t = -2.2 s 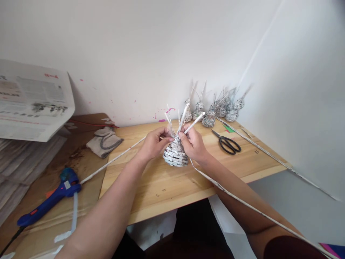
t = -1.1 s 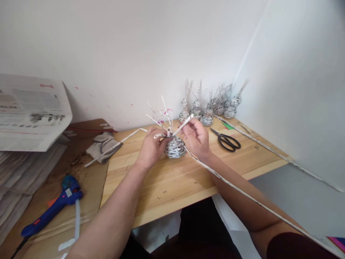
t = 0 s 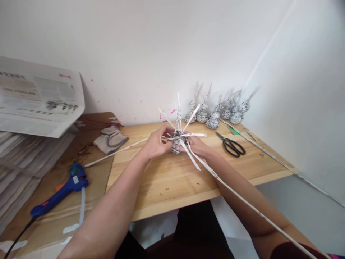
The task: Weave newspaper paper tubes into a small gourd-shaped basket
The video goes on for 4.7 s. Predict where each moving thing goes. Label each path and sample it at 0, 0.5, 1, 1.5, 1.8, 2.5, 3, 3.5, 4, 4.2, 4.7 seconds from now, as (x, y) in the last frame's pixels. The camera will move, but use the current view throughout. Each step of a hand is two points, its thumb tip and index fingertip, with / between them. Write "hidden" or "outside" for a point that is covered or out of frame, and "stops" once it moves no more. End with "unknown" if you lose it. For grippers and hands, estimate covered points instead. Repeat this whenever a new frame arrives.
left hand: (171, 143)/(175, 133) (173, 139)/(170, 137) (176, 137)/(176, 137) (177, 138)/(175, 139) (175, 136)/(173, 139) (174, 135)/(171, 135) (176, 137)/(173, 136) (179, 138)/(173, 134) (177, 138)/(176, 134) (176, 138)/(175, 137) (175, 135)/(173, 136)
right hand: (175, 148)/(174, 139) (173, 147)/(173, 139) (173, 148)/(172, 138) (171, 152)/(176, 138) (174, 153)/(175, 138) (177, 145)/(177, 133) (184, 130)/(188, 137) (184, 135)/(183, 134) (185, 137)/(182, 134) (183, 139)/(180, 135) (183, 136)/(176, 133)

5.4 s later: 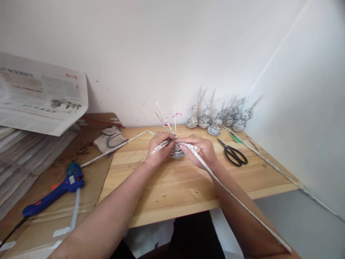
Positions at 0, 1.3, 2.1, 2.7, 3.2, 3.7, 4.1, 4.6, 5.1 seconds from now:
right hand: (183, 146)/(178, 142) (184, 156)/(173, 154) (180, 139)/(179, 136) (176, 133)/(178, 134) (178, 134)/(181, 136) (176, 136)/(178, 137) (177, 138)/(177, 138) (179, 135)/(181, 137) (178, 136)/(178, 136)

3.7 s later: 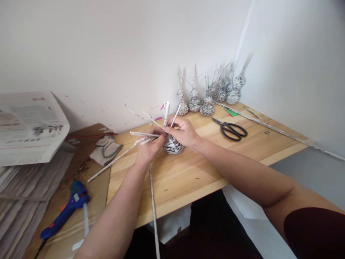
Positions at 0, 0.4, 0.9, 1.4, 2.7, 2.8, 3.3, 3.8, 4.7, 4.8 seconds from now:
right hand: (162, 128)/(165, 129) (164, 131)/(165, 130) (166, 126)/(169, 128) (166, 128)/(166, 128) (170, 124)/(170, 125) (170, 124)/(170, 125) (170, 132)/(170, 131) (166, 128)/(167, 130) (165, 123)/(170, 124) (166, 120)/(171, 122)

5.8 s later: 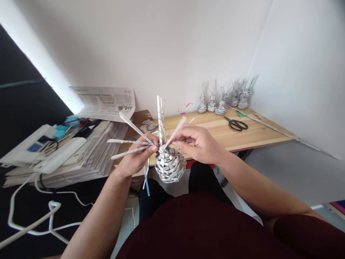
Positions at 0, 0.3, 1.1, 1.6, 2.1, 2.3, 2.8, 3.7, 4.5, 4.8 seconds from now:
woven newspaper gourd basket with loose paper tubes: (170, 164) (159, 185) (167, 195) (172, 185) (174, 180) (172, 180) (170, 178) (155, 181) (148, 186) (137, 193)
left hand: (157, 147)/(156, 147) (147, 158)/(147, 159) (153, 172)/(154, 170) (162, 164)/(160, 164) (163, 162)/(159, 163) (163, 162)/(156, 164) (159, 161)/(158, 158) (150, 160)/(144, 162) (138, 171)/(138, 168) (124, 178)/(126, 177)
right hand: (174, 143)/(170, 144) (160, 147)/(163, 151) (158, 168)/(160, 167) (162, 168)/(163, 161) (165, 162)/(168, 156) (162, 162)/(169, 156) (159, 158)/(166, 152) (153, 159)/(153, 159) (136, 167)/(139, 166) (123, 174)/(126, 172)

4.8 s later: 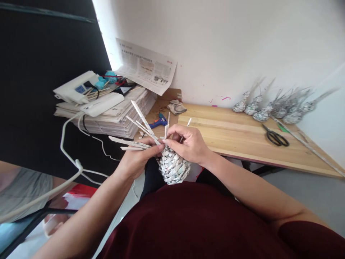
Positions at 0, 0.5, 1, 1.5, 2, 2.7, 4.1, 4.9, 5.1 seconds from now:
woven newspaper gourd basket with loose paper tubes: (174, 164) (121, 162) (111, 156) (123, 145) (168, 141) (192, 141) (184, 140) (160, 126) (166, 129)
blue hot glue gun: (160, 122) (160, 122) (161, 119) (181, 118) (213, 128) (215, 141) (209, 143) (176, 124) (166, 120)
left hand: (165, 146)/(163, 146) (110, 146)/(106, 148) (89, 140)/(85, 142) (101, 133)/(102, 134) (153, 126)/(152, 133) (181, 126)/(179, 125) (176, 128)/(174, 129) (143, 117)/(142, 114) (151, 117)/(151, 117)
right hand: (165, 142)/(167, 142) (170, 131)/(172, 132) (144, 125)/(148, 127) (180, 125)/(187, 123) (213, 134)/(206, 144) (214, 152)/(207, 148) (207, 153)/(202, 147) (172, 127)/(172, 131) (164, 122)/(168, 125)

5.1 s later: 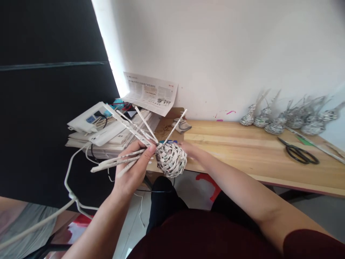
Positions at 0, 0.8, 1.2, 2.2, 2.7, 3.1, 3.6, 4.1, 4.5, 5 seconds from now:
woven newspaper gourd basket with loose paper tubes: (171, 158) (230, 174) (239, 178) (243, 178) (216, 162) (226, 161) (230, 163) (231, 169) (230, 170) (230, 173)
blue hot glue gun: (171, 142) hidden hidden hidden (180, 148) stops
left hand: (155, 146)/(155, 146) (220, 153)/(215, 148) (224, 156)/(222, 157) (232, 157)/(227, 153) (213, 145)/(211, 145) (221, 149)/(218, 150) (222, 153)/(221, 153) (228, 159)/(227, 158) (228, 159)/(226, 158) (229, 161)/(224, 160)
right hand: (170, 144)/(174, 147) (222, 142)/(223, 143) (234, 144)/(233, 148) (243, 142)/(240, 145) (238, 151)/(235, 150) (232, 147)/(230, 148) (236, 155)/(231, 148) (236, 159)/(230, 157) (236, 159)/(230, 160) (235, 162)/(234, 165)

